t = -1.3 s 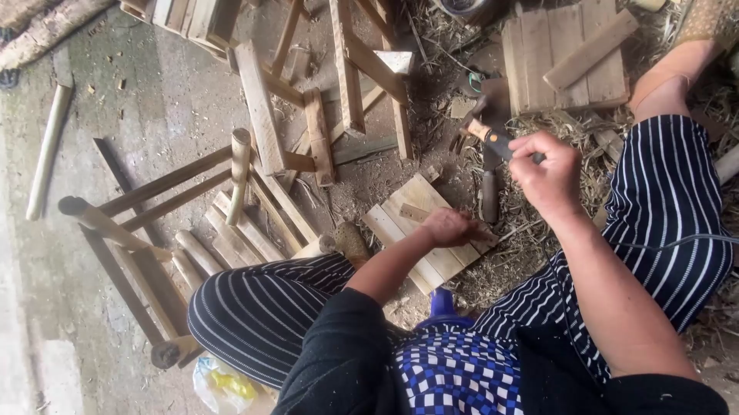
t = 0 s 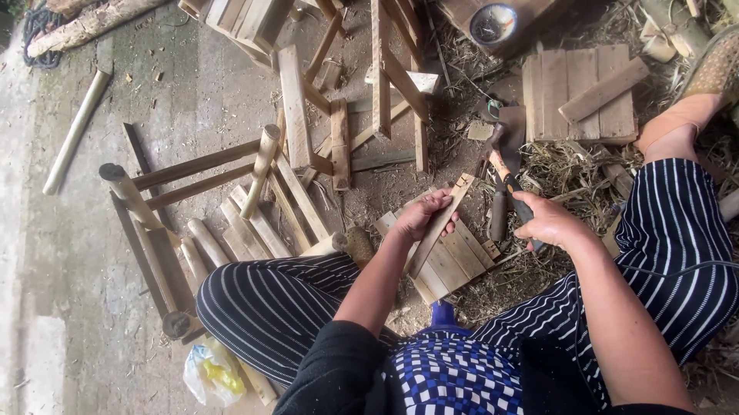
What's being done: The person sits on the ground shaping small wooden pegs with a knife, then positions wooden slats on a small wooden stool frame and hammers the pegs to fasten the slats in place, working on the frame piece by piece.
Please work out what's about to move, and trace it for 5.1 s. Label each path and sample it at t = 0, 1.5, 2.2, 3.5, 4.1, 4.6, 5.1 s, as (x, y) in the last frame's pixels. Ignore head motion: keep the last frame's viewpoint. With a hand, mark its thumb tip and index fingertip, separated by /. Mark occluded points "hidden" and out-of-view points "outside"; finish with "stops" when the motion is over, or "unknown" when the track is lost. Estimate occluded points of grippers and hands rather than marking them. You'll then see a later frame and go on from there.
claw hammer with black grip: (508, 179) (514, 179) (530, 180) (479, 177) (507, 199) (511, 201) (538, 154)
thin wooden slat with nails: (440, 225) (444, 213) (440, 225) (463, 217) (486, 224) (444, 217) (433, 210)
left hand: (447, 198)/(457, 193) (436, 177)/(452, 180) (438, 199)/(438, 196) (464, 185)/(473, 173) (505, 208)/(502, 194) (460, 217)/(450, 203) (448, 207)/(442, 196)
right hand: (518, 235)/(515, 198) (541, 230)/(538, 198) (552, 208)/(558, 189) (723, 264)/(702, 261) (517, 238)/(516, 225) (502, 227)/(501, 215) (511, 196)/(531, 181)

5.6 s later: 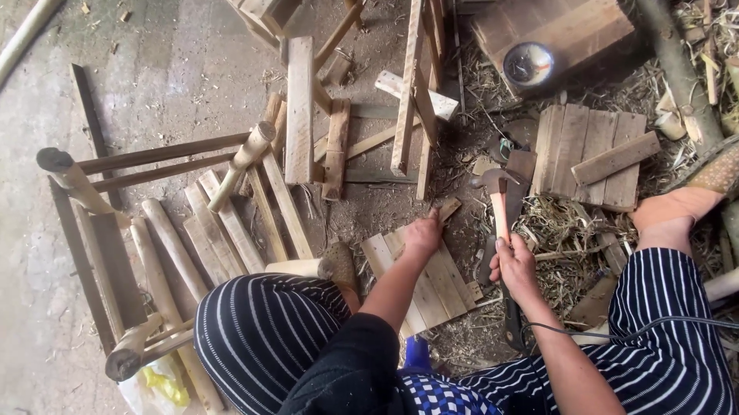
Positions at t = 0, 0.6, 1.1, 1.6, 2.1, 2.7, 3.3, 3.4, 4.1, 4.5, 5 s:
claw hammer with black grip: (503, 236) (492, 244) (496, 236) (488, 235) (494, 234) (488, 237) (498, 230) (500, 226) (493, 234) (496, 231) (488, 233)
right hand: (501, 239)/(496, 245) (488, 243)/(484, 254) (496, 239)/(489, 246) (485, 241)/(485, 236) (491, 236)/(485, 240) (488, 238)/(483, 246) (494, 234)/(488, 245) (497, 233)/(491, 243) (492, 238)/(486, 249) (494, 228)/(487, 233) (490, 231)/(484, 236)

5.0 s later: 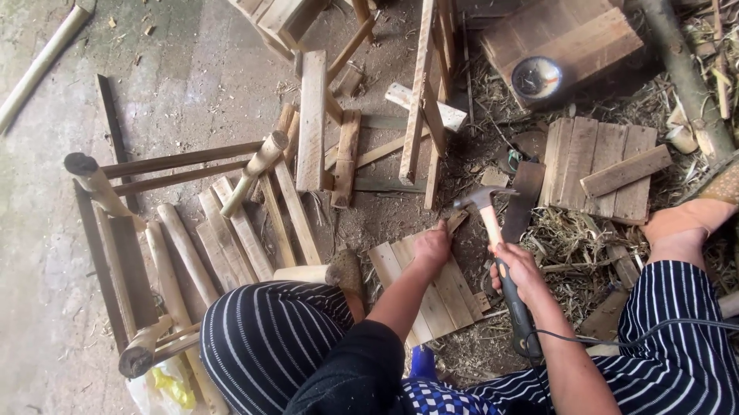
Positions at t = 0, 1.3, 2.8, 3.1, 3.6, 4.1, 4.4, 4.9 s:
claw hammer with black grip: (497, 244) (493, 242) (506, 237) (494, 246) (493, 243) (528, 228) (545, 231) (509, 252)
left hand: (452, 239)/(445, 226) (448, 224)/(444, 226) (447, 227)/(441, 230) (448, 228)/(440, 233) (448, 228)/(441, 231) (446, 227)/(441, 234) (444, 235)/(443, 249) (442, 246)/(446, 239)
right hand: (498, 243)/(492, 248) (491, 252)/(492, 247) (507, 241)/(499, 241) (495, 249)/(487, 255) (493, 242)/(486, 249) (516, 239)/(514, 237) (530, 246)/(551, 229) (495, 269)/(500, 266)

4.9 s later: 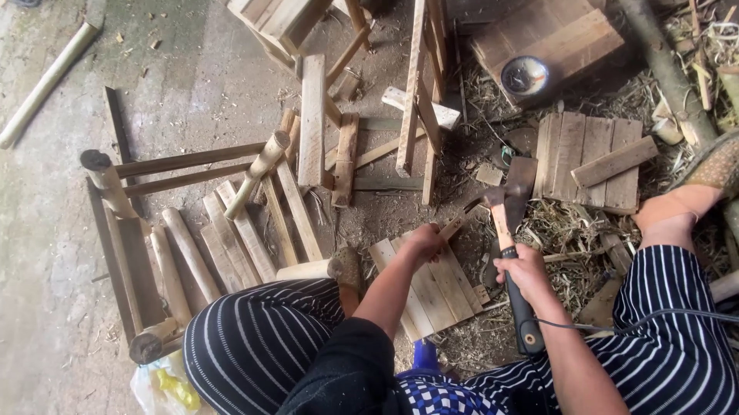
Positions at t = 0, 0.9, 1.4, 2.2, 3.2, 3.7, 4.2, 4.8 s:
claw hammer with black grip: (507, 246) (494, 241) (493, 242) (501, 254) (505, 255) (493, 255) (500, 255) (522, 244)
thin wooden slat with nails: (431, 242) (426, 244) (423, 244) (423, 243) (405, 233) (414, 240) (417, 236) (432, 233)
left hand: (443, 243)/(446, 237) (441, 237)/(439, 235) (442, 239)/(439, 239) (442, 241)/(436, 242) (425, 233)/(418, 232) (435, 237)/(427, 237) (437, 235)/(429, 234) (462, 236)/(439, 237)
right hand: (494, 261)/(499, 259) (496, 261)/(502, 259) (497, 266)/(504, 265) (496, 265)/(501, 265) (500, 258)/(503, 258) (486, 265)/(490, 264) (504, 281)/(504, 245) (581, 283)/(564, 255)

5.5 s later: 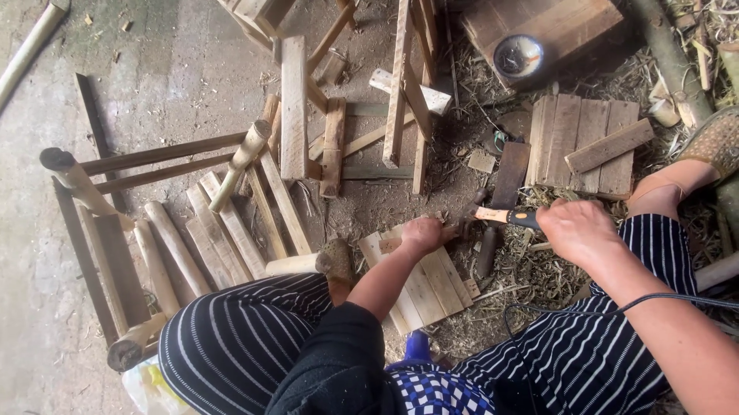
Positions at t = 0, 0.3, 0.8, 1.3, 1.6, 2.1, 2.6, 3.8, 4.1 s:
claw hammer with black grip: (510, 217) (512, 211) (515, 202) (508, 205) (507, 203) (504, 202) (504, 206) (498, 233) (482, 258)
thin wooden slat with nails: (420, 239) (423, 243) (431, 244) (433, 248) (440, 255) (439, 249) (440, 251) (435, 235) (449, 237)
left hand: (457, 232)/(431, 242) (454, 237)/(437, 247) (456, 238)/(440, 241) (456, 243)/(445, 253) (458, 247)/(451, 256) (461, 240)/(450, 257) (457, 246)/(446, 257) (451, 225)/(446, 229) (471, 221)/(475, 207)
right hand: (562, 226)/(560, 220) (578, 211)/(569, 218) (580, 203)/(570, 204) (551, 199)/(540, 202) (559, 191)/(545, 191) (551, 185)/(539, 190) (547, 188)/(537, 193) (532, 260)/(531, 247) (496, 310)/(496, 270)

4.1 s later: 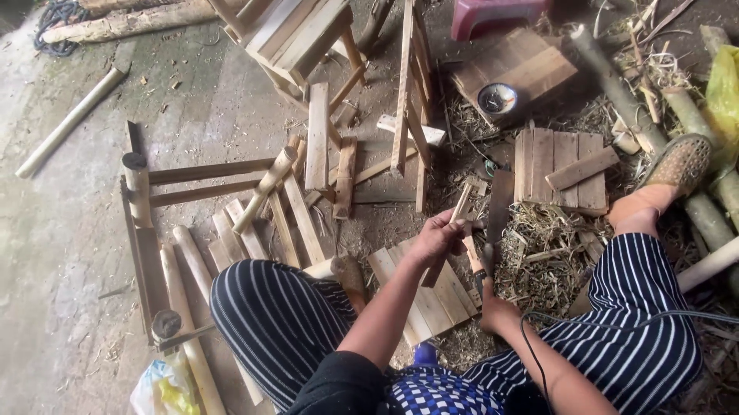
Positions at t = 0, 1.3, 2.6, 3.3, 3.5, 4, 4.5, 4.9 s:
claw hammer with black grip: (478, 270) (482, 277) (479, 274) (480, 252) (478, 252) (475, 259) (482, 245) (485, 235)
thin wooden slat with nails: (447, 235) (462, 246) (421, 269) (418, 261) stops
left hand: (465, 219)/(469, 209) (474, 238)/(478, 243) (430, 253)/(430, 251) (424, 259)/(421, 250) (428, 260)/(426, 254) (425, 259)/(426, 258) (424, 262)/(425, 263) (426, 261)/(426, 270)
right hand: (493, 317)/(492, 281) (490, 228)/(490, 231) (488, 299)/(495, 291) (477, 271)/(478, 263) (477, 275)/(474, 259) (476, 282)/(472, 264) (504, 244)/(495, 231) (499, 238)/(513, 232)

